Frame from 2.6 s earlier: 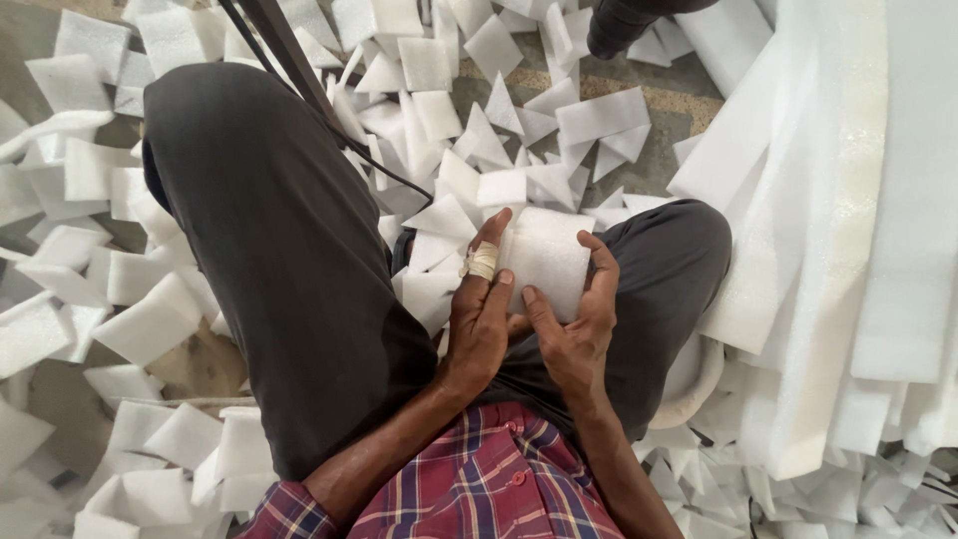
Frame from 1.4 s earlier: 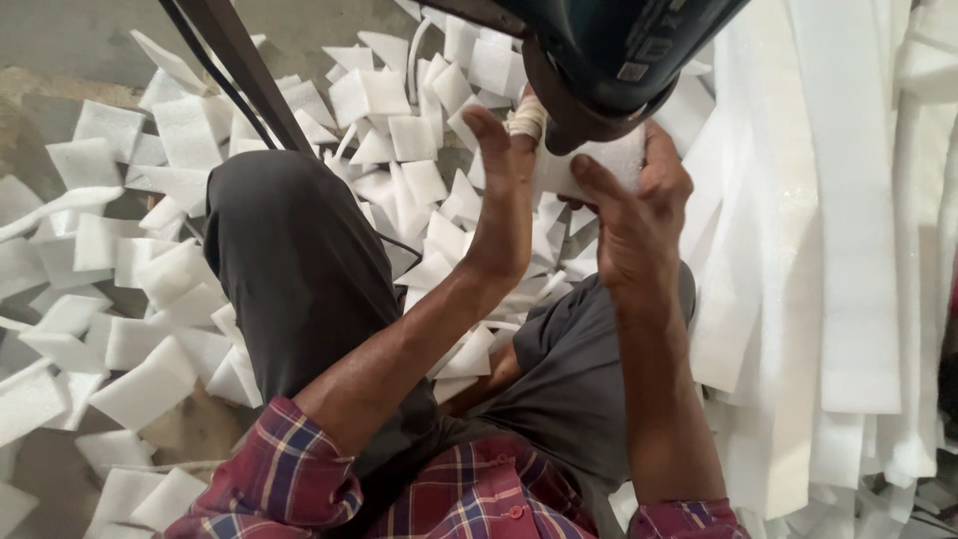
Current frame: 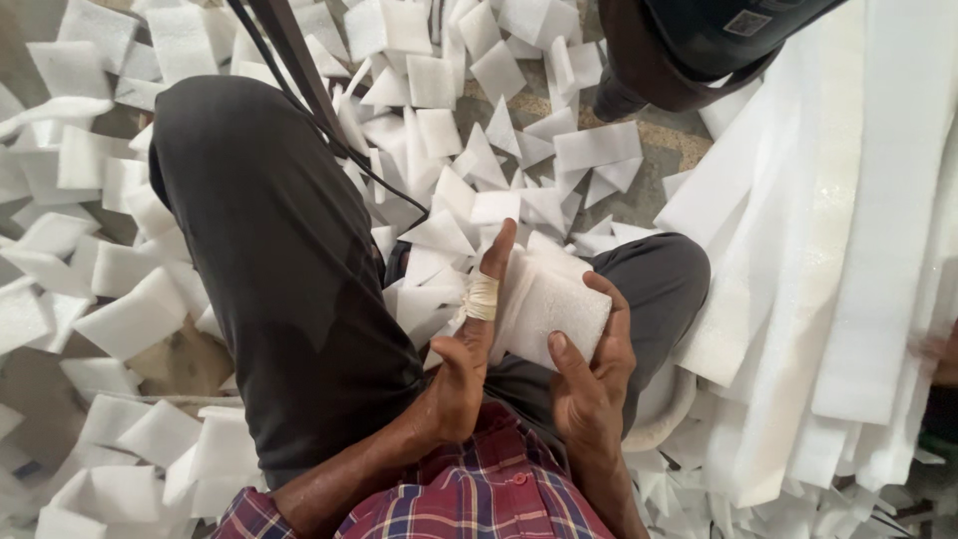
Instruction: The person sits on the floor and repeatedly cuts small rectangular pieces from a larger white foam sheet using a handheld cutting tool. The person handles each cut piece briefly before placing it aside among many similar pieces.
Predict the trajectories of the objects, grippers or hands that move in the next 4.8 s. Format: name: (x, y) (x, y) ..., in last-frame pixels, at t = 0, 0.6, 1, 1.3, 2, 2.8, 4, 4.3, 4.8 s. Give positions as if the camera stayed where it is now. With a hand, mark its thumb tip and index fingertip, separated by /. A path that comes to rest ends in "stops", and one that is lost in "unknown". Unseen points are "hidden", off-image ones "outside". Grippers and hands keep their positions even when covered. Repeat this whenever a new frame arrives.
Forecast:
white foam corner cap: (549, 308) (542, 302) (553, 312) (551, 306) (599, 261) (572, 253) (532, 266) (546, 243) (627, 146)
left hand: (442, 344)/(494, 243) (503, 299)/(496, 241) (514, 319)/(510, 246) (517, 315)/(515, 245) (482, 231)/(571, 194) (558, 283)/(539, 192) (519, 301)/(492, 220) (522, 276)/(500, 241) (579, 162)/(566, 126)
right hand: (555, 332)/(586, 277) (540, 360)/(564, 308) (567, 304)/(589, 269) (567, 294)/(583, 266) (616, 235)/(615, 202) (570, 222)/(582, 201) (554, 291)/(560, 254) (560, 273)/(573, 240) (641, 168)/(632, 160)

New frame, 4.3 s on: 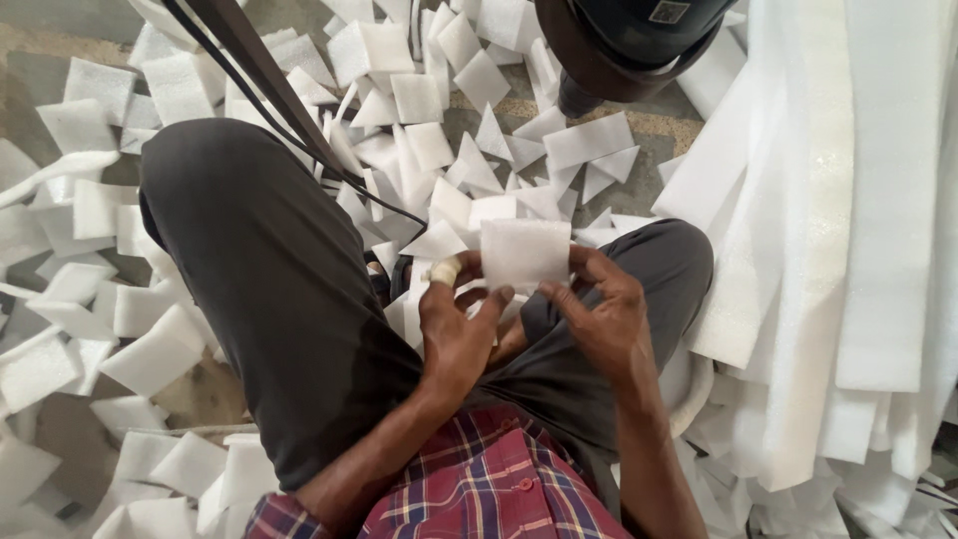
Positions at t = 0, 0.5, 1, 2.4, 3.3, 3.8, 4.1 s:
white foam corner cap: (525, 255) (585, 155) (506, 286) hidden hidden hidden hidden
L-shaped white foam piece: (493, 210) (493, 210) (493, 210) (493, 210) (493, 210) (458, 233) (475, 214)
flat white foam square: (436, 241) (436, 241) (436, 241) (436, 241) (419, 274) (419, 315) (413, 320)
left hand: (506, 289)/(482, 257) (542, 176)/(528, 140) (486, 326)/(465, 309) (441, 326)/(445, 317) (399, 310)/(386, 298) (417, 313)/(422, 306) (419, 321)/(406, 299)
right hand: (542, 283)/(552, 249) (600, 176)/(589, 170) (531, 316)/(530, 295) (626, 184)/(616, 174) (438, 282)/(436, 254) (460, 251)/(462, 220) (484, 216)/(485, 198)

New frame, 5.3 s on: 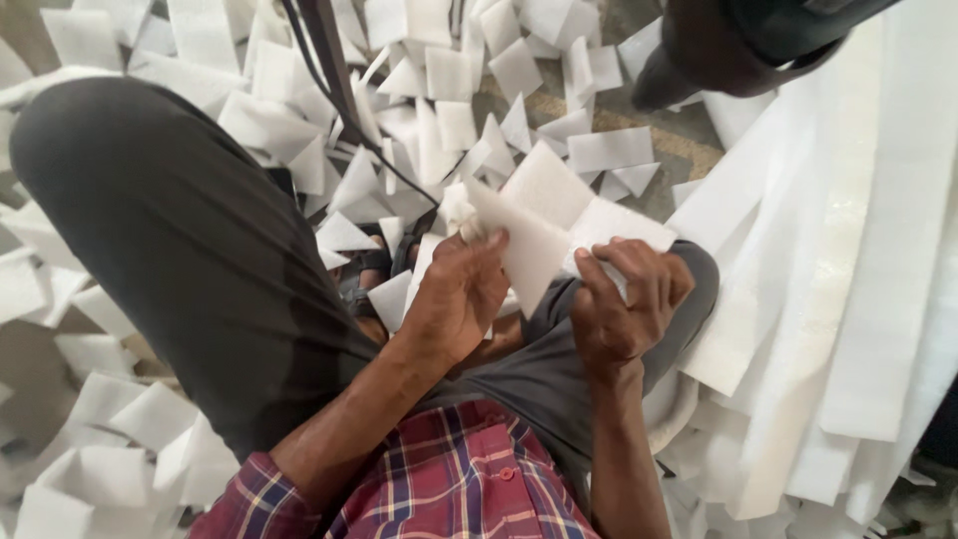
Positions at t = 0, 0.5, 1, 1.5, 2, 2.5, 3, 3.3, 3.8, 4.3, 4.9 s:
L-shaped white foam piece: (581, 214) (644, 108) (586, 238) (614, 279) (594, 293) (606, 290) (609, 284) (614, 281) (617, 277) (611, 284) (654, 255)
flat white foam square: (518, 247) (576, 158) (514, 294) (500, 293) (493, 248) (543, 285) (534, 289) (539, 286) (547, 274) (541, 275) (571, 246)
left hand: (493, 238)/(506, 229) (544, 149)/(567, 135) (489, 272)/(508, 256) (491, 288)/(511, 252) (486, 261)/(477, 238) (517, 299)/(531, 287) (532, 295)/(530, 259) (537, 297)/(536, 249) (537, 287)/(542, 228) (540, 286)/(538, 229) (494, 215)/(562, 186)
right hand: (594, 274)/(580, 259) (649, 202)/(636, 191) (579, 296)/(569, 277) (600, 321)/(604, 302) (577, 307)/(617, 273) (583, 298)/(613, 265) (578, 298)/(621, 255) (576, 296)/(623, 255) (571, 295)/(623, 253) (570, 293)/(620, 250) (609, 255)/(650, 210)

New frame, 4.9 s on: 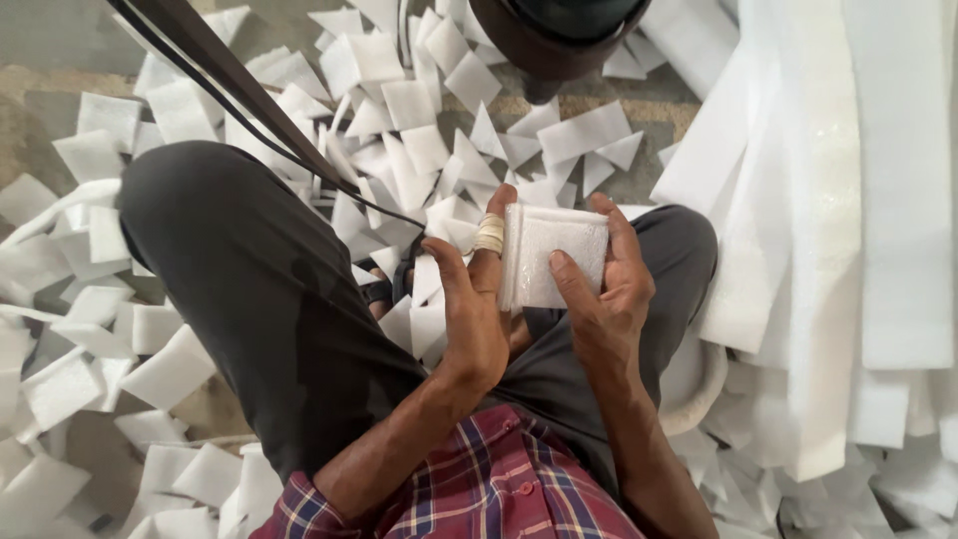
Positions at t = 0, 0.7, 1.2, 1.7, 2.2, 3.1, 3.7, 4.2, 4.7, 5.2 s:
L-shaped white foam piece: (560, 258) (568, 139) (544, 261) (558, 283) (572, 292) (587, 282) (586, 278) (552, 318) (568, 281) (587, 172)
flat white foam square: (512, 258) (509, 254) (507, 252) (517, 265) (528, 278) (535, 270) hidden hidden (509, 274) (519, 166)
left hand: (423, 248)/(502, 197) (455, 125)/(502, 72) (460, 250)/(498, 198) (492, 267)/(516, 215) (450, 281)/(530, 214) (518, 262)/(533, 216) (546, 292)/(555, 260) (516, 271)/(510, 246) (519, 249)/(515, 226) (523, 135)/(525, 96)
right hand: (559, 254)/(596, 198) (554, 128)/(580, 85) (537, 258)/(573, 212) (552, 281)/(586, 238) (584, 309)/(620, 239) (585, 315)/(656, 244) (609, 296)/(630, 246) (566, 318)/(589, 277) (570, 262)/(561, 243) (586, 157)/(579, 122)

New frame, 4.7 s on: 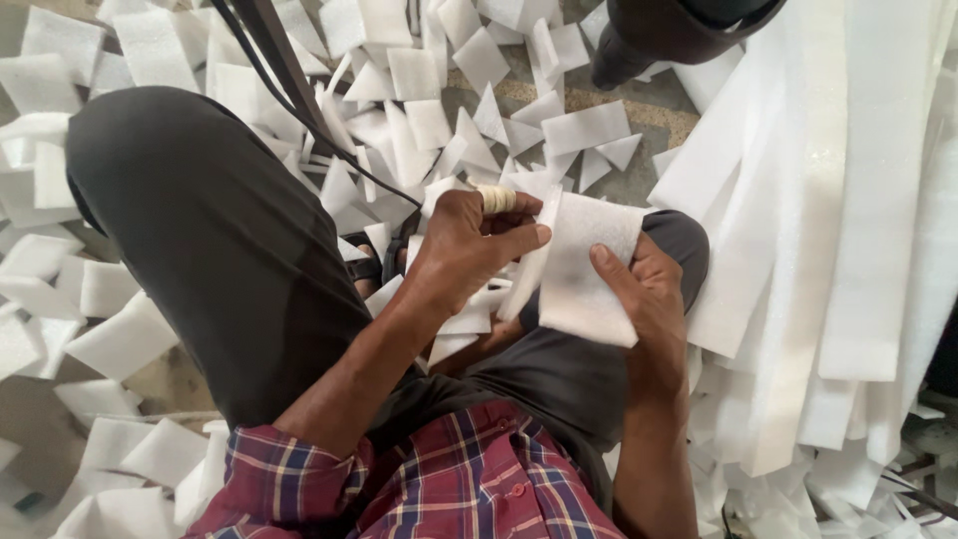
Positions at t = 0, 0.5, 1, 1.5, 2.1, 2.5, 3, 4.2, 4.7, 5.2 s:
L-shaped white foam piece: (591, 269) (635, 160) (614, 257) (640, 321) (634, 326) (639, 295) (621, 283) (606, 280) (596, 280) (591, 282)
flat white foam square: (531, 258) (567, 147) (560, 249) (583, 296) (568, 309) (597, 276) (585, 244) (565, 254) (562, 249) (560, 247)
left hand: (547, 233)/(541, 210) (581, 115)/(580, 77) (579, 225)/(578, 191) (599, 279)/(609, 247) (580, 272)/(588, 238) (588, 264)/(602, 246) (585, 263)/(595, 214) (569, 272)/(584, 209) (556, 268)/(567, 213) (555, 258)/(565, 219)
right hand: (597, 251)/(586, 232) (642, 145)/(632, 110) (620, 237)/(616, 211) (729, 302)/(688, 268) (688, 452)/(755, 351) (655, 328)/(675, 310) (644, 285)/(666, 248) (618, 271)/(634, 251) (607, 264)/(630, 235) (604, 263)/(619, 237)

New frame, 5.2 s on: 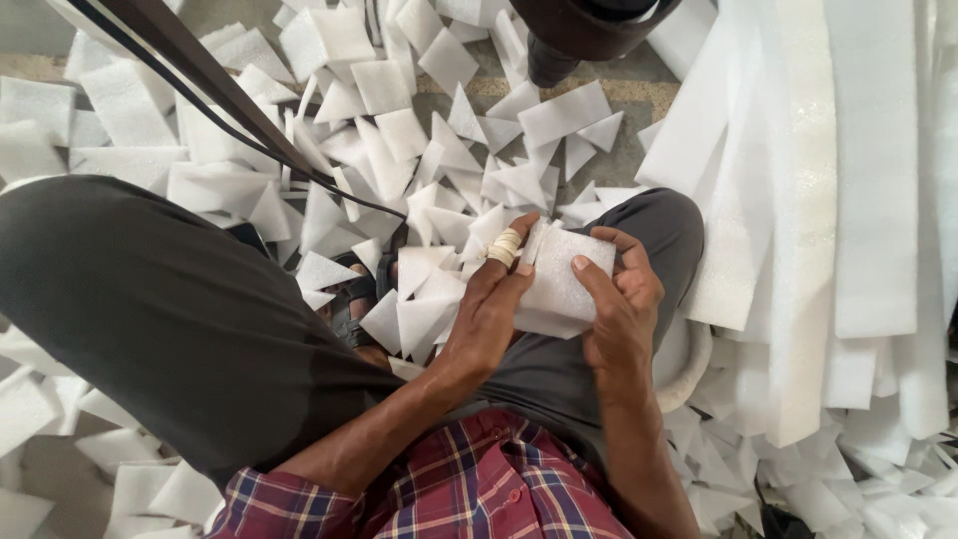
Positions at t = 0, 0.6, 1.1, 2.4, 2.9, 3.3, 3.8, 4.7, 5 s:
L-shaped white foam piece: (567, 280) (576, 235) (567, 129) (559, 237) (579, 177) (568, 150) (591, 102) (502, 285) hidden
flat white foam square: (531, 249) (535, 227) hidden (518, 221) (537, 167) hidden hidden hidden hidden
left hand: (525, 262)/(534, 218) (447, 223)/(515, 156) (531, 93)/(517, 14) (541, 262)/(527, 172) (524, 203)/(508, 139) (523, 166)/(509, 132) (531, 154)/(527, 126) (427, 242)/(435, 240) (337, 201)/(348, 196)
right hand: (579, 259)/(594, 229) (591, 206)/(599, 169) (588, 71)/(612, 9) (580, 228)/(589, 184) (591, 175)/(622, 122) (580, 156)/(594, 121) (596, 158)/(594, 139) (534, 314)/(519, 292) (635, 117)/(627, 75)

